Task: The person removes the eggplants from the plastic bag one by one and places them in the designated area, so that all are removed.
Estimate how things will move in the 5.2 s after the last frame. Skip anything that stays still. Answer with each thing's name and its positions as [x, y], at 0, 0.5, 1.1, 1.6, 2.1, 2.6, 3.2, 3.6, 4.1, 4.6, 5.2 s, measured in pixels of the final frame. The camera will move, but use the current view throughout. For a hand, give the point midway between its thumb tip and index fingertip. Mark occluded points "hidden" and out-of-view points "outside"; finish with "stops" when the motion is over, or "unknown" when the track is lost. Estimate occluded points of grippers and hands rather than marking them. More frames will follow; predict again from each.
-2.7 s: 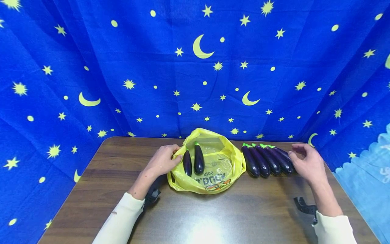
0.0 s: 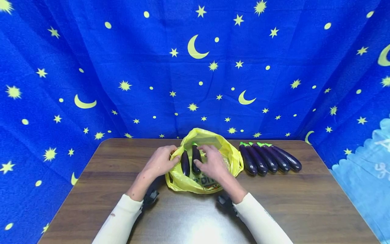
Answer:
purple eggplant with green stem: [196, 157] [197, 158] [199, 158] [200, 157] [204, 155] [208, 156] [221, 158] [234, 157] [253, 155] [269, 152] [281, 148]
right hand: [195, 155] [192, 161] [196, 160] [200, 160] [205, 158] [210, 160] [224, 162] [237, 162] [257, 160] [273, 157] [286, 152]

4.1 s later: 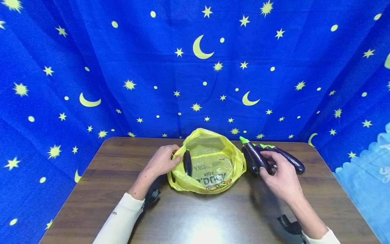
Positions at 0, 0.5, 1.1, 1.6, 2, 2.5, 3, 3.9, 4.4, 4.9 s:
purple eggplant with green stem: [257, 157] [272, 153] [285, 150] [293, 149] [299, 150] [301, 153] [300, 155] [298, 157] stops
right hand: [261, 161] [277, 158] [290, 154] [300, 152] [308, 152] [310, 154] [309, 157] [306, 158] [306, 158] [306, 153]

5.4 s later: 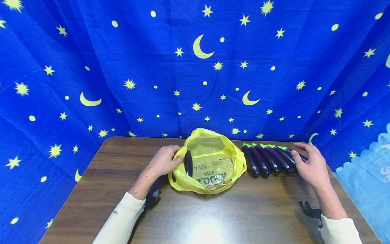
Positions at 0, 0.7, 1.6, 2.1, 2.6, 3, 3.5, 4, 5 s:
right hand: [294, 148] [263, 153] [226, 162] [216, 161] [204, 163] [199, 164] [192, 164] [189, 162] [189, 165]

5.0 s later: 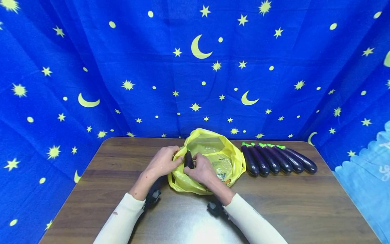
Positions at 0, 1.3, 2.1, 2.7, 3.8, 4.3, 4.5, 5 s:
purple eggplant with green stem: [189, 161] [194, 160] [197, 161] [203, 162] [224, 160] [238, 160] [244, 158] [258, 149]
right hand: [188, 165] [194, 164] [199, 166] [205, 167] [226, 165] [242, 165] [248, 164] [262, 154]

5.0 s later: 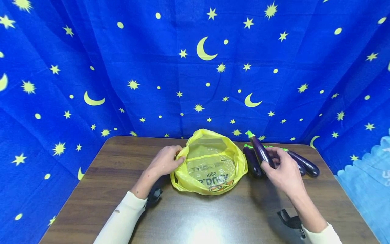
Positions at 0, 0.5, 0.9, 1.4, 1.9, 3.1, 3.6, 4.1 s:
purple eggplant with green stem: [261, 151] [273, 147] [281, 145] [292, 144] [301, 147] [310, 157] stops
right hand: [265, 156] [277, 151] [288, 148] [299, 147] [312, 149] [321, 162] stops

